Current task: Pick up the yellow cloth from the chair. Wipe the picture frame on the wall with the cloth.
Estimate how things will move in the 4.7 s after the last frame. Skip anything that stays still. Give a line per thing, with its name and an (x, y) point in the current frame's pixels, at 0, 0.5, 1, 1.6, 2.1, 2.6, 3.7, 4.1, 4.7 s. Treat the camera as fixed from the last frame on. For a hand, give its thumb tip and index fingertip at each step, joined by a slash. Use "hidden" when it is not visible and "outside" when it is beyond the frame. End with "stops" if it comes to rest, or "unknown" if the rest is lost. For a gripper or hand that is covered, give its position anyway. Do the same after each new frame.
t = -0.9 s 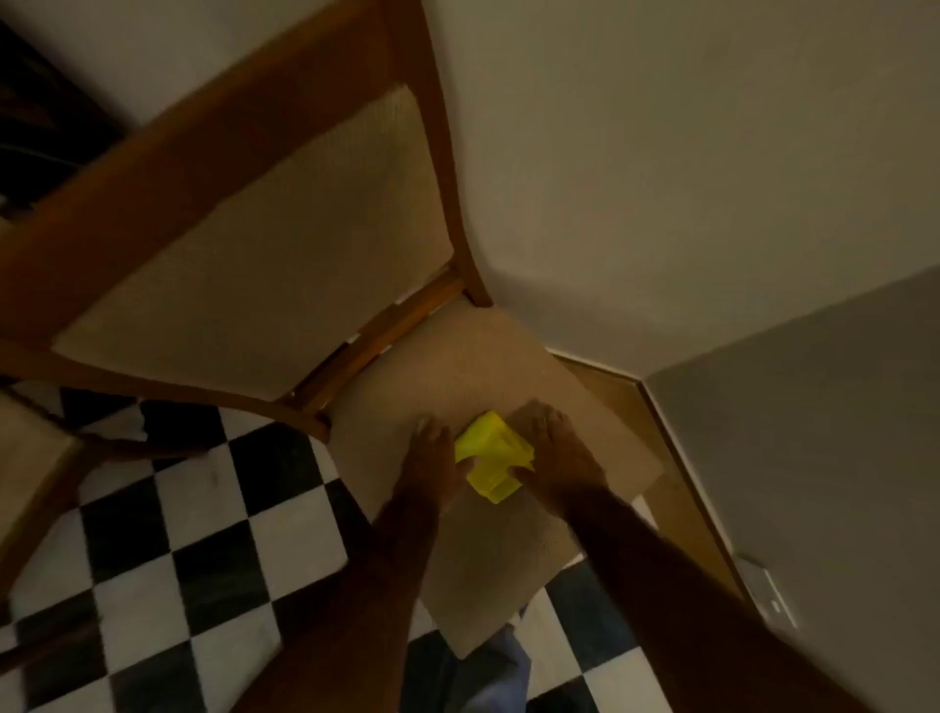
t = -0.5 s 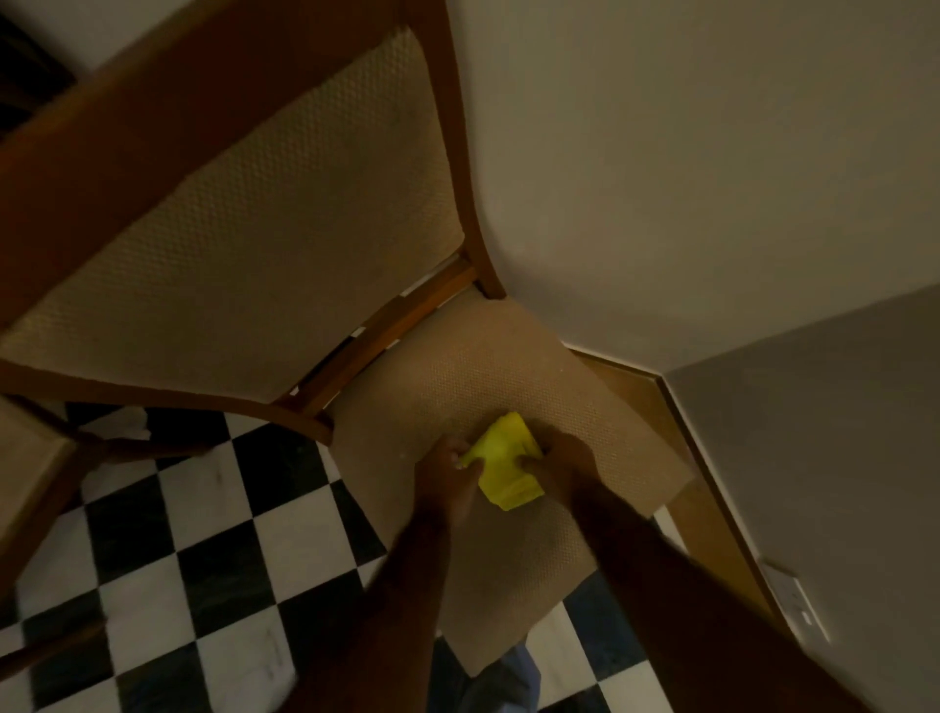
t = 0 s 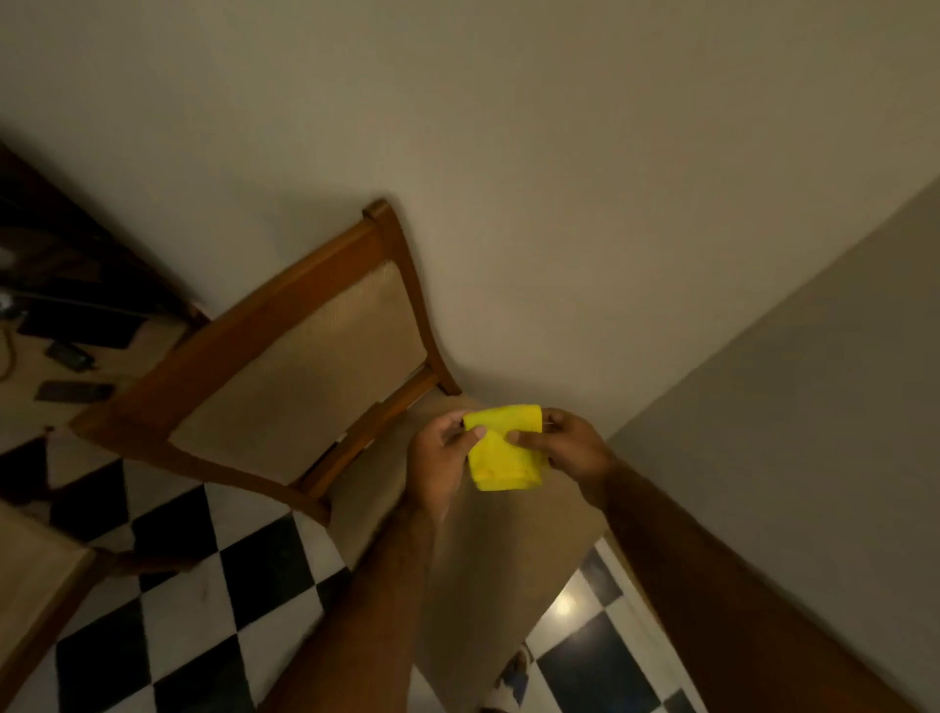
folded yellow cloth: (504, 447) (905, 253) hidden hidden hidden hidden hidden hidden hidden
left hand: (483, 430)/(478, 417) (813, 245)/(781, 229) unknown
right hand: (520, 441)/(523, 425) outside unknown

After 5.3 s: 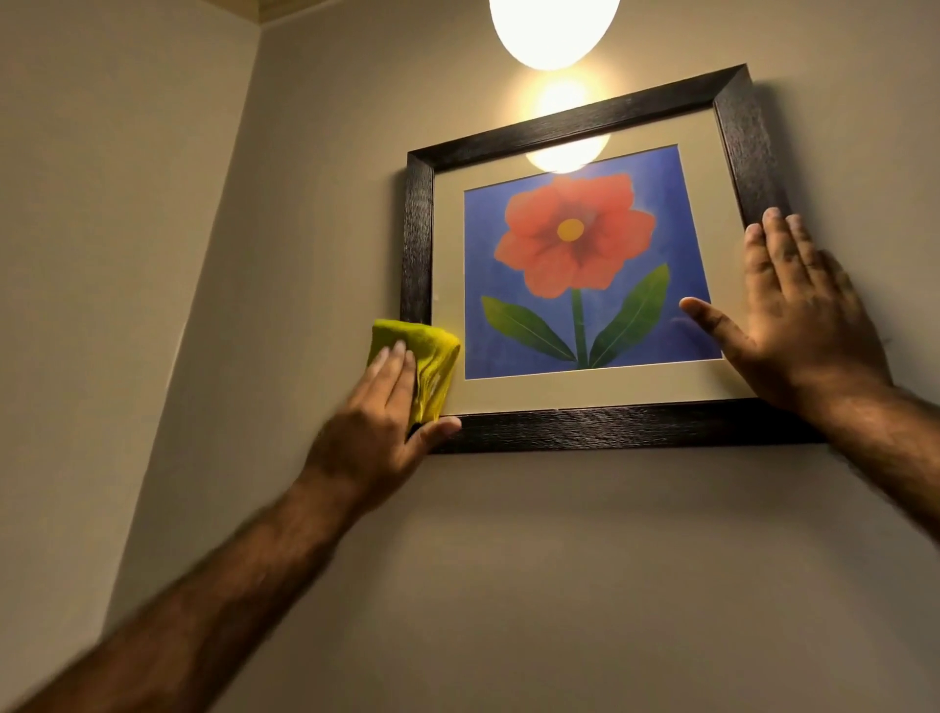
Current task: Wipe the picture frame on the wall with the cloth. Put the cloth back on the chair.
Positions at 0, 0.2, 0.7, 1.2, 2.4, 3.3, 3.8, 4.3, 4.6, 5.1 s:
folded yellow cloth: (419, 366) (424, 263) (421, 264) (416, 388) (417, 394) (415, 355) (409, 361) (389, 387) (268, 486) outside
left hand: (454, 420)/(407, 361) (456, 294)/(407, 254) (459, 302)/(407, 256) (454, 442)/(407, 373) (455, 449)/(406, 376) (440, 374)/(408, 344) (409, 335)/(386, 301) (369, 365)/(348, 354) (241, 459)/(232, 447) outside
right hand: (694, 300)/(769, 222) (695, 302)/(772, 222) (694, 301)/(771, 223) (695, 300)/(772, 223) (696, 301)/(773, 223) (693, 301)/(769, 225) (696, 300)/(771, 225) (550, 365)/(585, 282) (244, 500)/(323, 439) outside

